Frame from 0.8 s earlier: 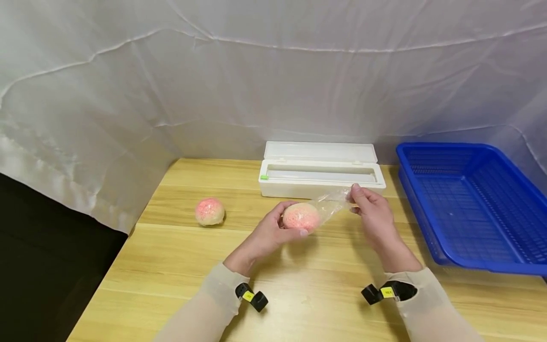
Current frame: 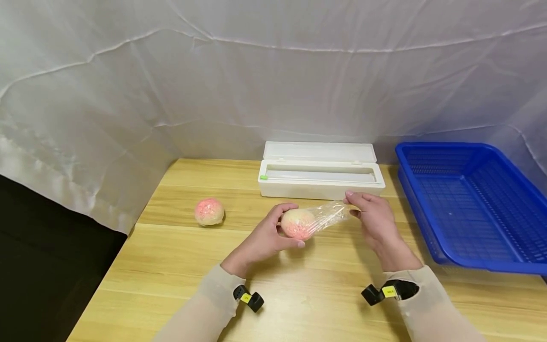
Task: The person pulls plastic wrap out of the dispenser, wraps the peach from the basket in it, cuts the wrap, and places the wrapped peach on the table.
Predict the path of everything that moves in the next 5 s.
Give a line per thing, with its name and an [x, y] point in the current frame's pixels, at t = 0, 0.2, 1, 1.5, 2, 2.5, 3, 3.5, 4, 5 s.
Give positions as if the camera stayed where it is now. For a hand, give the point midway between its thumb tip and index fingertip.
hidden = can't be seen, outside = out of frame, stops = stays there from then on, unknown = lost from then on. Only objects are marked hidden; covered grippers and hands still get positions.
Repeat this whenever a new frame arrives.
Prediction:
pink and yellow peach in clear plastic wrap: [298, 224] [297, 224] [300, 228] [297, 224] [294, 223] [300, 228] [304, 232] [302, 225] [308, 226] [313, 227]
left hand: [302, 224] [302, 224] [305, 229] [302, 224] [299, 224] [305, 227] [308, 228] [306, 220] [312, 221] [317, 225]
right hand: [344, 196] [342, 195] [338, 198] [345, 191] [341, 199] [337, 195] [338, 192] [330, 195] [325, 198] [326, 201]

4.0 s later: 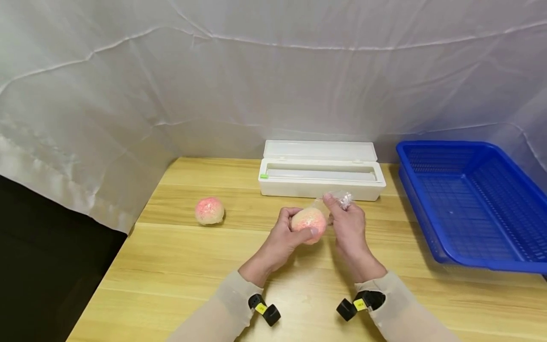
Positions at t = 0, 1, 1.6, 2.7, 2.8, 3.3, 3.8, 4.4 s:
left hand: [313, 220] [318, 224] [315, 226] [318, 222] [319, 222] [315, 226] [318, 232] [321, 218]
right hand: [325, 197] [326, 200] [333, 200] [326, 218] [321, 220] [322, 221] [317, 219] [319, 208]

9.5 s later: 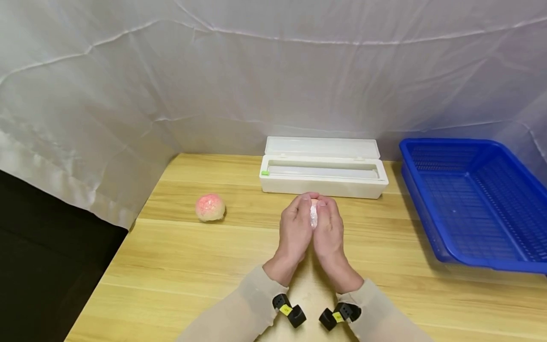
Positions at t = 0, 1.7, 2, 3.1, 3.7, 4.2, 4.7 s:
right hand: [319, 200] [320, 201] [313, 200] [308, 205] [307, 208] [310, 204] [313, 200]

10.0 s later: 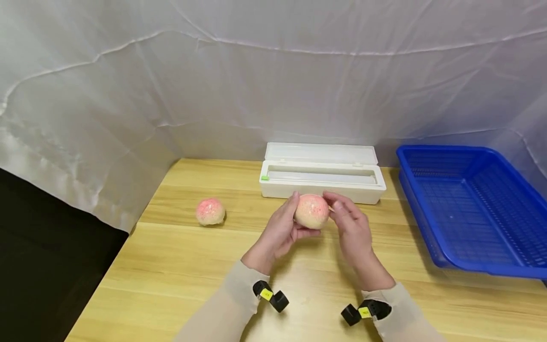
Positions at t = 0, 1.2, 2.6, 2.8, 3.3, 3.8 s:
pink and yellow peach in clear plastic wrap: [312, 211] [310, 213] [307, 220] [294, 219] [262, 214] [264, 215]
left hand: [308, 195] [303, 200] [310, 216] [295, 216] [262, 209] [263, 210]
right hand: [330, 196] [319, 198] [315, 211] [318, 212] [340, 225] [341, 230]

